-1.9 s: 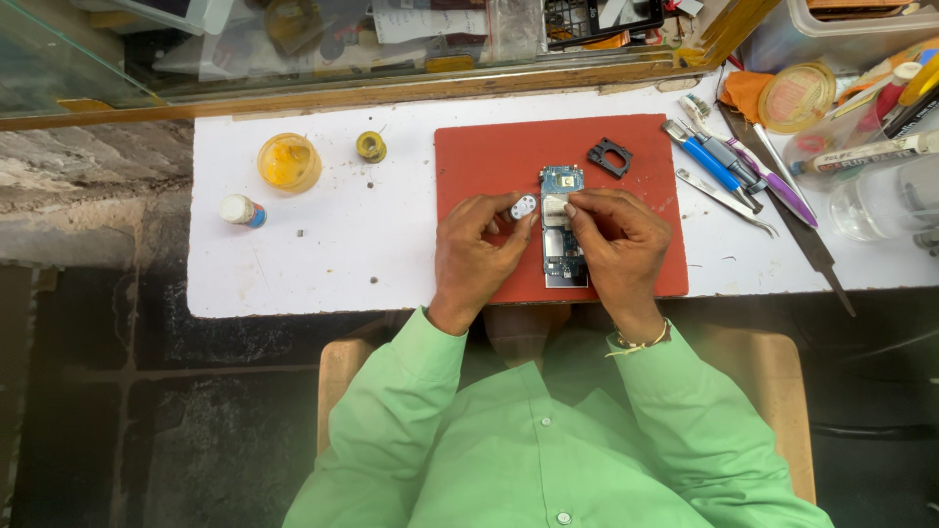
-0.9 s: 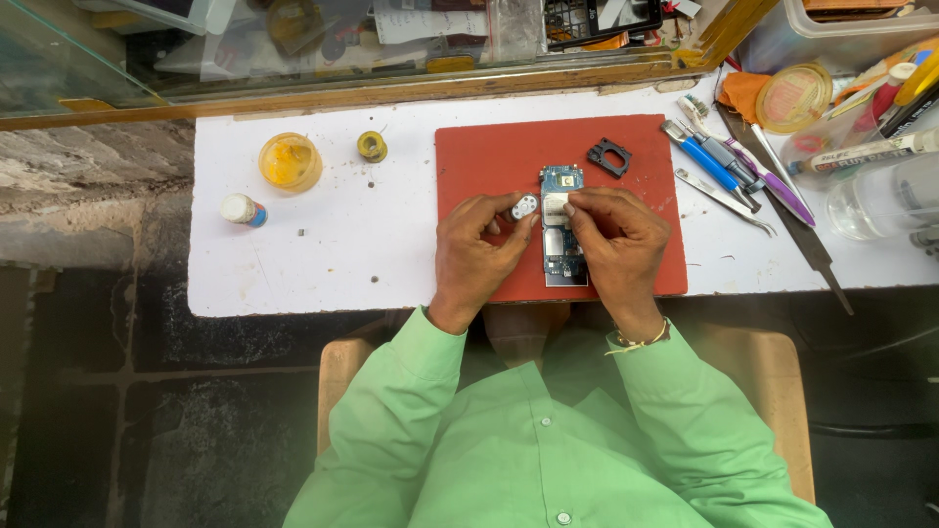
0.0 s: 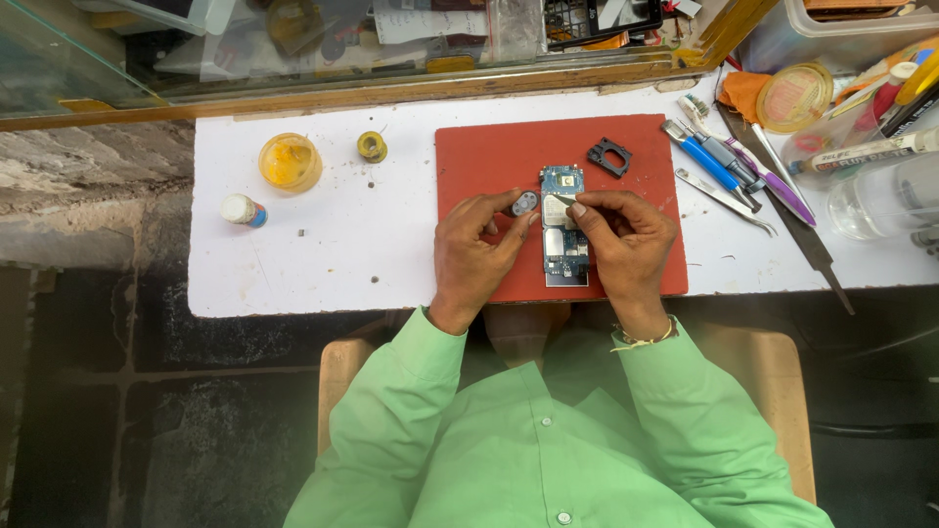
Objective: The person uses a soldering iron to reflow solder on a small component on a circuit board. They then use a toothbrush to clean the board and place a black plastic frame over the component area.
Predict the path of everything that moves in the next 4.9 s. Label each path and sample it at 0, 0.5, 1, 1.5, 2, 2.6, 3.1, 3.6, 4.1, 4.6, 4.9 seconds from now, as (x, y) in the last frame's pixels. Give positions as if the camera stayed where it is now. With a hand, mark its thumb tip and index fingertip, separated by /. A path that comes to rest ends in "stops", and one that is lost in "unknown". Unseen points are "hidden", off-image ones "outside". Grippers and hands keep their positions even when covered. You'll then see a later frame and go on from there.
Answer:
left hand: (533, 216)/(518, 196) (535, 218)/(521, 194) (528, 209)/(520, 199) (522, 207)/(523, 215) stops

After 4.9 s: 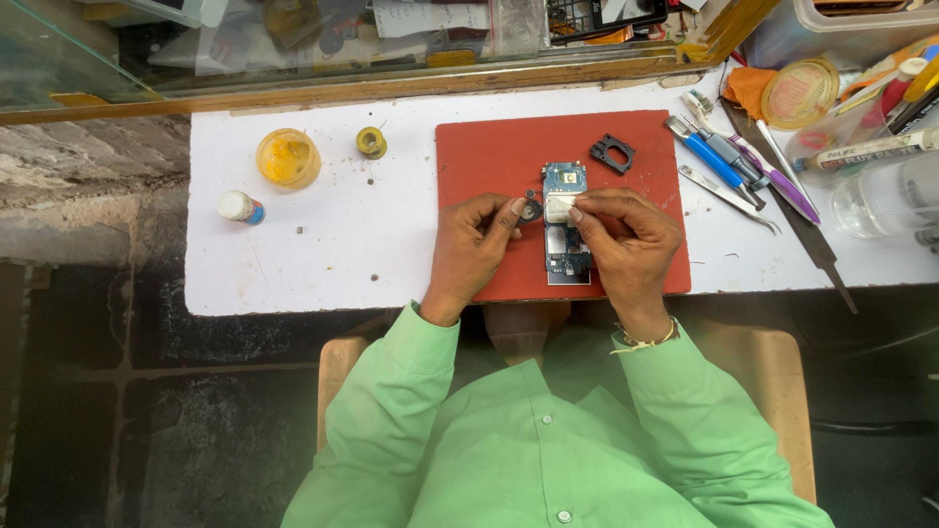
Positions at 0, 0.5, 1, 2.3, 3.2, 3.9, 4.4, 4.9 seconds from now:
left hand: (521, 204)/(527, 215) (521, 204)/(527, 216) (517, 200)/(523, 212) (515, 199)/(522, 213) (511, 199)/(520, 212) (518, 198)/(511, 226) (522, 201)/(518, 223) (522, 203)/(521, 222)

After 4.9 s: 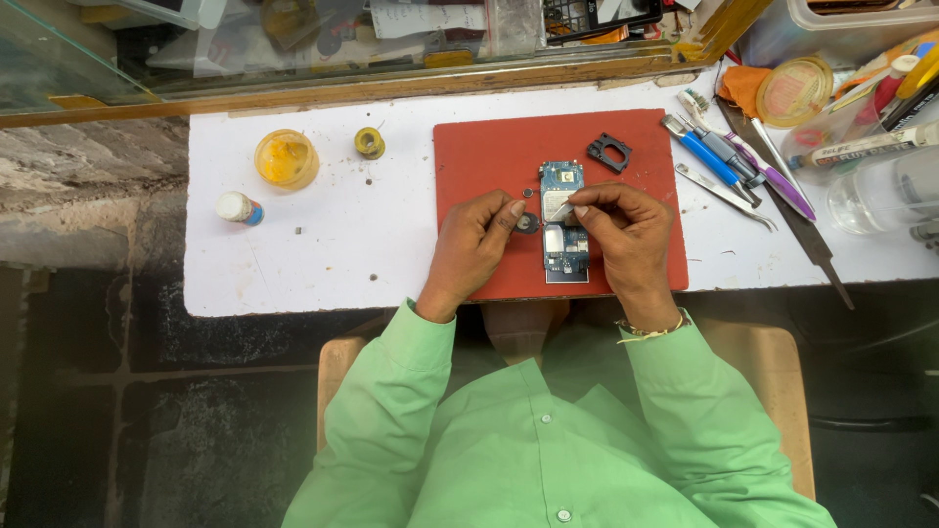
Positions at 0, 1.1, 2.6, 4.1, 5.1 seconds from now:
right hand: (581, 207)/(578, 197) (581, 207)/(578, 198) (581, 202)/(583, 191) (559, 218)/(560, 205) (560, 217)/(561, 204)

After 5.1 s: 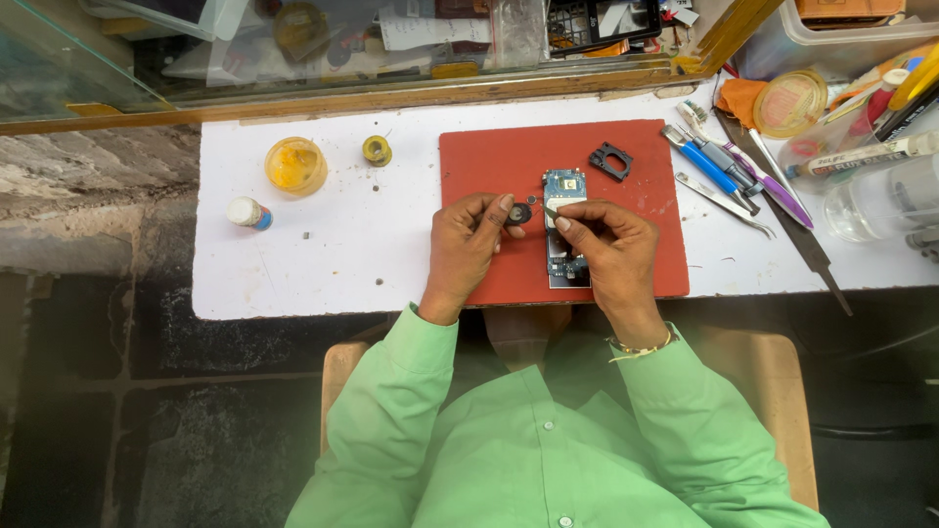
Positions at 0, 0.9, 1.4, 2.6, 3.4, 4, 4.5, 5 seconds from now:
small oval phone speaker: (518, 214) (518, 213) (516, 211) (512, 213) (478, 201) (506, 211) (547, 196) (542, 208)
small thin metal blade: (552, 213) (550, 213) (550, 213) (678, 205) hidden hidden hidden hidden
black corded soldering iron: hidden hidden hidden hidden hidden hidden (924, 287) (724, 250)
left hand: (508, 200)/(517, 210) (509, 197)/(519, 210) (507, 196)/(517, 210) (505, 198)/(510, 194) (476, 210)/(476, 184) (503, 218)/(507, 197) (548, 214)/(551, 184) (544, 227)/(548, 199)
right hand: (561, 222)/(562, 210) (559, 221)/(560, 209) (559, 222)/(562, 209) (687, 215)/(693, 208) outside unknown

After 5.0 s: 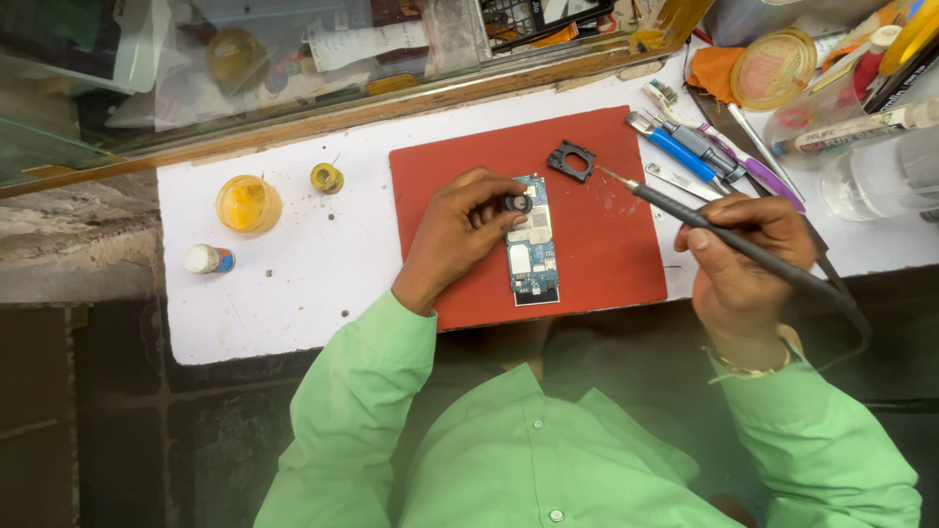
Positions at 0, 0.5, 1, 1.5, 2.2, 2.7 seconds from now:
small oval phone speaker: (516, 202) (515, 206) (526, 213) (534, 213) stops
black corded soldering iron: (713, 230) (690, 230) (616, 218) (609, 209) stops
left hand: (521, 222)/(521, 192) (518, 225)/(519, 197) (525, 231)/(526, 201) (532, 230)/(533, 204) stops
right hand: (698, 230)/(726, 223) (703, 236)/(680, 205) (567, 233)/(595, 195) (575, 220)/(592, 189) stops

